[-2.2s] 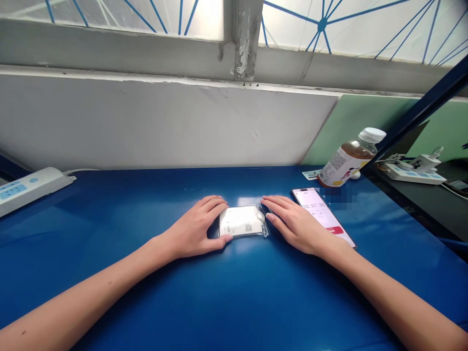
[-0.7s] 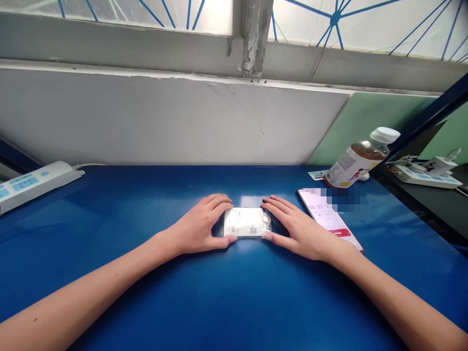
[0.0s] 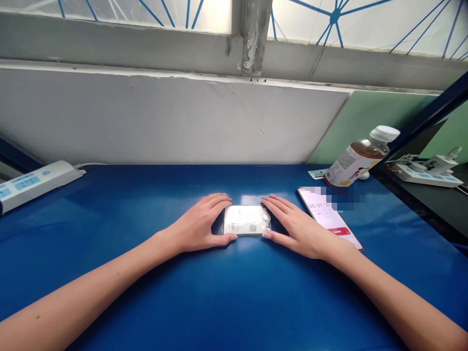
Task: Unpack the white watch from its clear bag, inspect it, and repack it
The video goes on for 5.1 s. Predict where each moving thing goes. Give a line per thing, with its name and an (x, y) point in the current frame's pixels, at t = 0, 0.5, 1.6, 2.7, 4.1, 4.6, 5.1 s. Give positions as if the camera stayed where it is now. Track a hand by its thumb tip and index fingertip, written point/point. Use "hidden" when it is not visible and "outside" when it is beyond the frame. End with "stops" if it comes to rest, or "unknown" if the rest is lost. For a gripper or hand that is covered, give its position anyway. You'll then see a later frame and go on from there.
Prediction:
left hand: (235, 238)/(236, 206) (235, 241)/(236, 208) (236, 241)/(238, 211) (230, 232)/(234, 206) (237, 239)/(238, 210) (240, 242)/(247, 215) (241, 241)/(250, 212)
right hand: (264, 237)/(260, 202) (264, 235)/(260, 202) (261, 220)/(252, 209) (274, 218)/(259, 213) (260, 229)/(252, 216) (261, 233)/(253, 227) (263, 231)/(251, 220)

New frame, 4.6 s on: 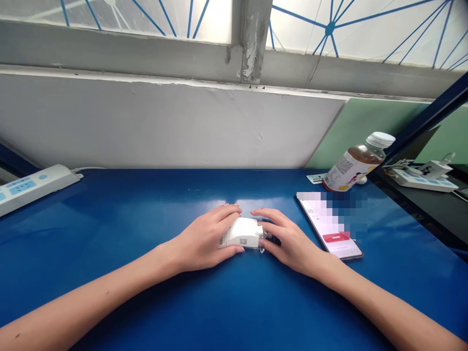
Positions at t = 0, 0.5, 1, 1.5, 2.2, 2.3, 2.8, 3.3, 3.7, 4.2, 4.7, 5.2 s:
white wristwatch: hidden hidden hidden (261, 231) (262, 229) (263, 229) (269, 228) (269, 225) (272, 216) (277, 196) (268, 207) (270, 223)
left hand: (239, 248)/(247, 220) (241, 248)/(249, 218) (239, 248)/(245, 215) (239, 245)/(242, 215) (239, 244)/(240, 213) (238, 244)/(241, 213) (238, 243)/(240, 213) (239, 241)/(240, 210) (239, 237)/(238, 209) (240, 235)/(238, 202) (238, 228)/(238, 187) (245, 238)/(252, 240)
right hand: (261, 239)/(253, 232) (262, 237)/(251, 226) (262, 236)/(255, 228) (263, 237)/(259, 231) (268, 239)/(263, 226) (265, 242)/(257, 223) (269, 239)/(257, 224) (267, 234)/(261, 221) (277, 224)/(269, 213) (290, 203)/(281, 192) (280, 217)/(269, 201) (266, 232)/(259, 221)

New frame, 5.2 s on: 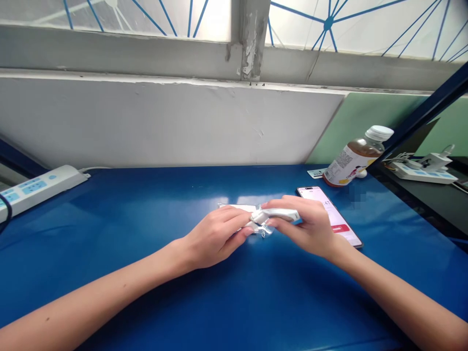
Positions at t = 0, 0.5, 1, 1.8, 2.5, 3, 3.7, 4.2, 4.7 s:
white wristwatch: (273, 214) (257, 167) (241, 181) (239, 180) (242, 183) (241, 185) (245, 180) stops
left hand: (249, 229)/(256, 231) (241, 213)/(248, 221) (253, 224)/(263, 231) (254, 211)/(266, 218) (253, 209)/(265, 224) (255, 207)/(264, 222) (255, 207)/(263, 222) (256, 207)/(266, 221) (261, 215)/(260, 221)
right hand: (269, 221)/(262, 212) (244, 153)/(243, 177) (235, 165)/(226, 185) (236, 166)/(218, 174) (237, 169)/(220, 174) (236, 174)/(216, 178) (239, 164)/(218, 181) (235, 174)/(219, 175) (242, 164)/(224, 170)

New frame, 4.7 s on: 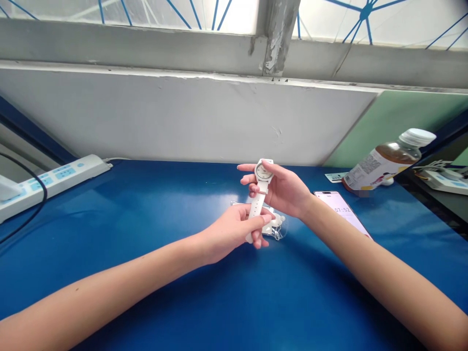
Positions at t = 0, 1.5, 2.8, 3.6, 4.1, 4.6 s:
white wristwatch: (263, 176) (261, 179) (277, 168) (256, 181) (260, 186) (263, 201)
left hand: (279, 216)/(276, 222) (275, 215)/(278, 215) (249, 198)/(279, 195) (265, 199)/(270, 202) (268, 203)/(271, 212) (248, 210)/(258, 199)
right hand: (260, 162)/(242, 167) (252, 167)/(243, 170) (283, 149)/(266, 147) (253, 168)/(248, 170) (255, 167)/(242, 171) (276, 210)/(263, 196)

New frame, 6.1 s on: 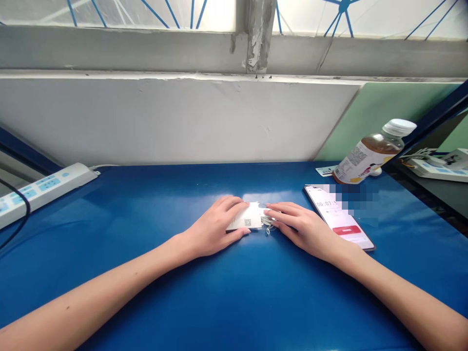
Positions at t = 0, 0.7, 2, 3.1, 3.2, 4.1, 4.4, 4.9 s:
left hand: (247, 230)/(253, 207) (248, 230)/(253, 207) (249, 232)/(251, 204) (252, 240)/(256, 211) stops
right hand: (278, 223)/(261, 215) (278, 228)/(263, 216) (277, 220)/(272, 213) (272, 238)/(257, 219) (274, 233)/(262, 219) (271, 230)/(260, 222) (273, 231)/(259, 223) (270, 242)/(253, 223)

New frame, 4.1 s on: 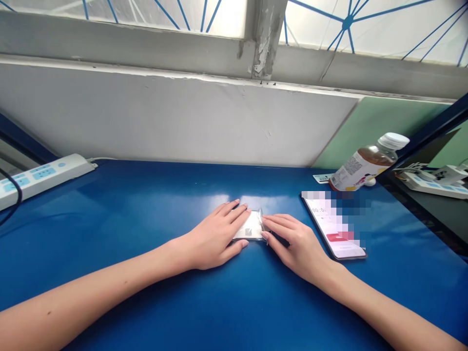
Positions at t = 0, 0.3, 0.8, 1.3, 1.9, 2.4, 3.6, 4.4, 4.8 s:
white wristwatch: hidden hidden hidden hidden hidden hidden (261, 240) (251, 218) (251, 217)
clear plastic bag with white card insert: (249, 225) (250, 225) (250, 226) (250, 228) (253, 226) (257, 217) (262, 244) (251, 220) (252, 219)
left hand: (247, 243)/(254, 213) (247, 243)/(253, 214) (247, 243)/(253, 215) (248, 243)/(252, 216) (246, 234)/(258, 219) (240, 229)/(253, 208) (245, 269)/(258, 218) (239, 242)/(248, 202) (239, 239)/(246, 202)
right hand: (267, 233)/(256, 224) (268, 234)/(255, 225) (265, 244)/(249, 225) (261, 244)/(248, 227) (274, 227)/(254, 216) (282, 217)/(274, 215) (268, 230)/(260, 209) (262, 246)/(257, 205) (260, 240)/(257, 201)

